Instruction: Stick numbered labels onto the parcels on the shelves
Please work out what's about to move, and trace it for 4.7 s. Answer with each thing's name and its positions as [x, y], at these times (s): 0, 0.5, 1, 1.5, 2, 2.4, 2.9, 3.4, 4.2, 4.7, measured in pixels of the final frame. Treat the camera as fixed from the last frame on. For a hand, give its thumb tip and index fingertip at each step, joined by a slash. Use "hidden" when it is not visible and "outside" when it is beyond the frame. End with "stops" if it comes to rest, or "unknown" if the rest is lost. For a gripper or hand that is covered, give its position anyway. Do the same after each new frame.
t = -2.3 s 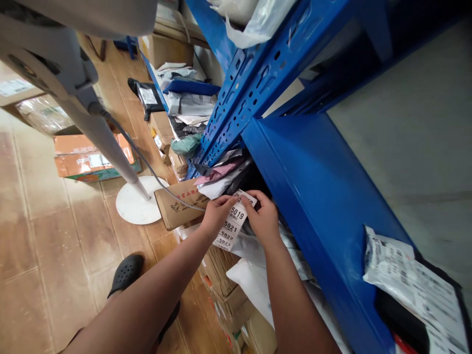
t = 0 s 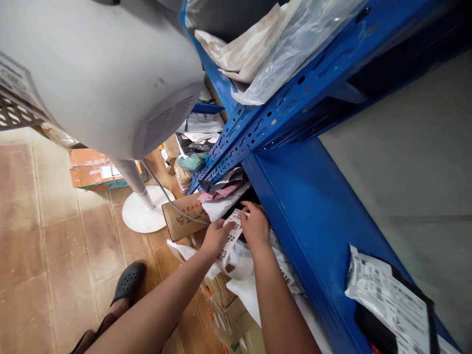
strip of numbered labels: [230, 239] [205, 233] [210, 236] [194, 247] [217, 219] [219, 220] [223, 221] [222, 220] [210, 215] [225, 213]
white label 5021: [232, 233] [213, 219] [218, 211] hidden hidden hidden hidden hidden hidden hidden
white label 5022: [228, 243] [206, 231] [214, 223] [206, 230] [223, 206] [228, 200] [234, 198] hidden hidden hidden
white label 5023: [223, 255] [199, 243] [209, 236] [198, 242] [216, 220] [224, 210] [228, 210] [228, 205] [220, 201] [236, 196]
pink plastic parcel: [218, 193] [218, 193] [218, 193] [218, 193] [213, 197] [212, 199] [214, 199] [212, 198] [206, 200] [202, 200]
black plastic parcel: hidden hidden hidden hidden hidden hidden hidden hidden [238, 178] [243, 185]
left hand: [236, 219]/[233, 227] [214, 217]/[214, 217] [222, 208]/[215, 216] [208, 223]/[205, 230] [220, 201]/[221, 205] unknown
right hand: [242, 212]/[238, 204] [227, 216]/[217, 214] [224, 209]/[223, 211] [231, 206]/[230, 203] [232, 204]/[227, 207] [231, 198]/[232, 198] [237, 197]/[234, 197] [238, 197]/[236, 198] [236, 188]/[231, 179] [237, 206]/[231, 196]

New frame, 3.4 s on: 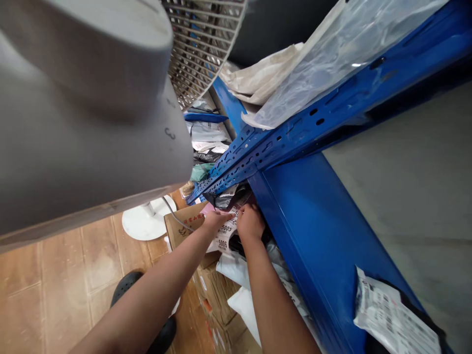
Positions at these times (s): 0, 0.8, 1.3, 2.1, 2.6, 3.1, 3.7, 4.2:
strip of numbered labels: [224, 234] [214, 231] [228, 228] [226, 232] [225, 236] [223, 235] [222, 236] [227, 233]
white label 5023: [231, 219] [224, 216] [240, 211] stops
pink plastic parcel: [215, 210] [209, 212] [205, 213] stops
black plastic parcel: hidden [241, 192] [247, 199] stops
right hand: [241, 211]/[239, 212] [240, 202]/[234, 193] [241, 220]/[235, 211] [242, 210]/[241, 210] stops

